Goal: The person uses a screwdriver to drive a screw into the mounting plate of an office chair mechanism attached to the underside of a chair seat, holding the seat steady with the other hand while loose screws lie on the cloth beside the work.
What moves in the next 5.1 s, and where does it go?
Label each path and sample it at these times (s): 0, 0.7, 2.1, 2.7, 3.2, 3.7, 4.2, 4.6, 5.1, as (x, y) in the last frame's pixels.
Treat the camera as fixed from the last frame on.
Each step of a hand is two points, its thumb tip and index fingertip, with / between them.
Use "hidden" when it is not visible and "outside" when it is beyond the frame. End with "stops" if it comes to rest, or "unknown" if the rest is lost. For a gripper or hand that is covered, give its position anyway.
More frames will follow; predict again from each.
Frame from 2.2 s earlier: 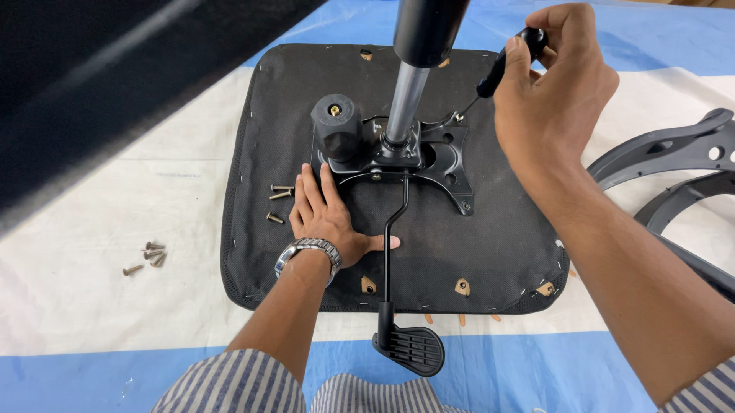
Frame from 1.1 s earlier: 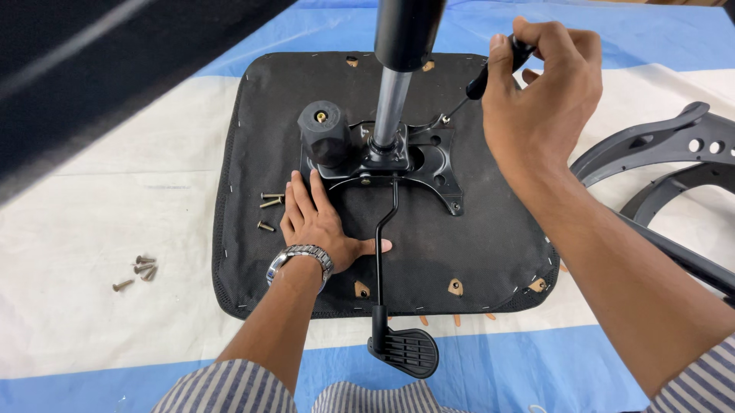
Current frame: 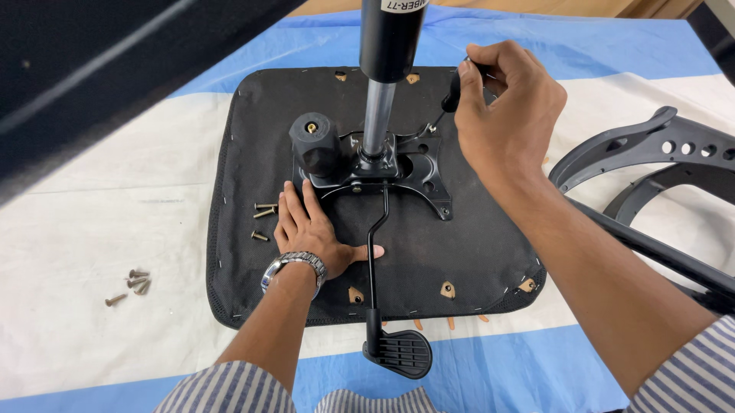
black-handled screwdriver: (452, 94) (463, 104) (470, 102) (468, 104) (466, 104) (473, 96) stops
right hand: (467, 62)/(473, 58) (474, 75)/(481, 80) (495, 84)/(507, 82) (487, 79)/(497, 79) (485, 76)/(501, 81) (503, 71)/(514, 58) (518, 62)/(519, 63) (514, 71)/(515, 60) (511, 67)/(518, 56)

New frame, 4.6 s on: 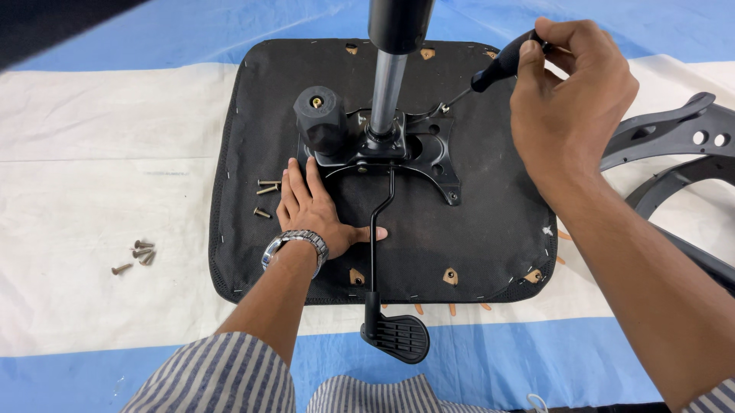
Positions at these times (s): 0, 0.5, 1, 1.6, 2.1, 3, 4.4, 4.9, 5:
right hand: (536, 49)/(538, 35) (533, 44)/(541, 31) (524, 52)/(534, 46) (522, 38)/(538, 43) (539, 65)/(550, 57) (536, 61)/(548, 48) (530, 40)/(523, 35) (528, 45)/(534, 40) (529, 45)/(531, 42)

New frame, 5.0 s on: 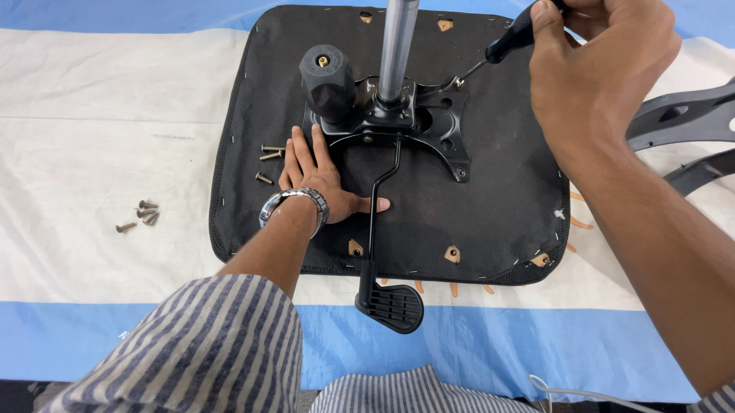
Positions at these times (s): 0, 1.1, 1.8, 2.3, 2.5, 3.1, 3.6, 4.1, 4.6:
black-handled screwdriver: (504, 45) (491, 55) (498, 51) (495, 71) (513, 33) (513, 34) (504, 39) (495, 33) (496, 39)
right hand: (554, 11)/(556, 6) (519, 22)/(525, 31) (529, 26)/(541, 6) (519, 80)/(525, 65) (570, 19)/(570, 13) outside outside outside outside

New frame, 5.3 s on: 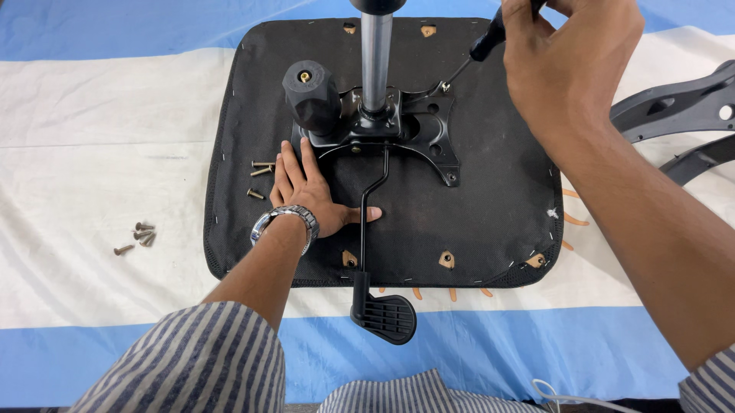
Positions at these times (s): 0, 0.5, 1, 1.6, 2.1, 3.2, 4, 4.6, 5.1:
right hand: outside outside/(525, 11) outside outside (524, 2)/(528, 3) outside outside outside outside

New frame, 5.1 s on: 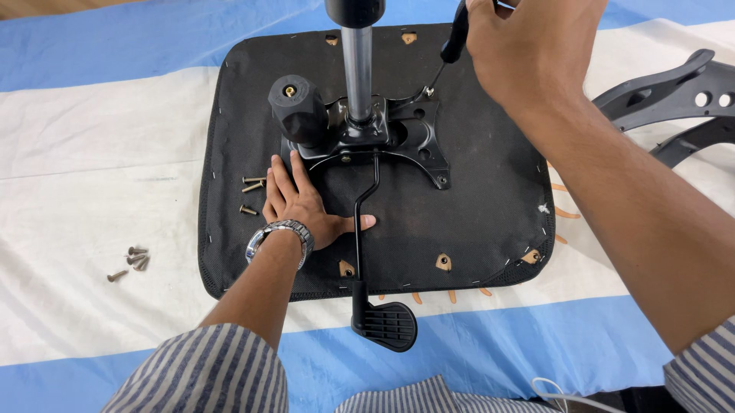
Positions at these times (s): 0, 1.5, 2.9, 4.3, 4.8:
right hand: outside (486, 14)/outside (486, 19)/outside (485, 5)/outside (479, 11)/outside

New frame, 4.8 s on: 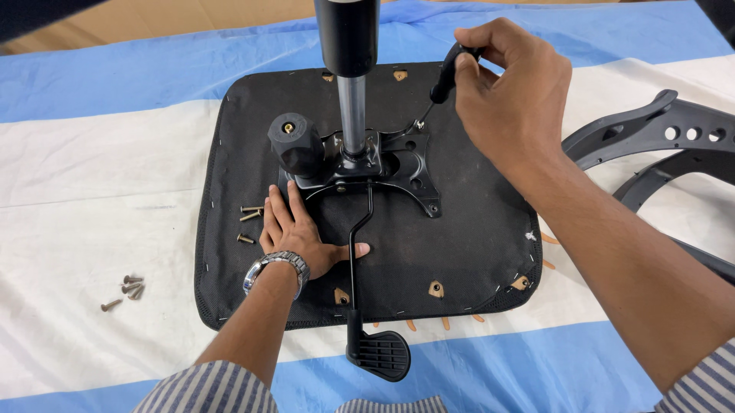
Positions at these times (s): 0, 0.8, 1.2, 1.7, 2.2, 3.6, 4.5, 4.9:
right hand: (463, 54)/(461, 39) (460, 56)/(466, 41) (476, 53)/(478, 30) (473, 51)/(479, 43) (469, 51)/(475, 37) (463, 57)/(464, 37) (469, 56)/(476, 58) (476, 60)/(479, 44)

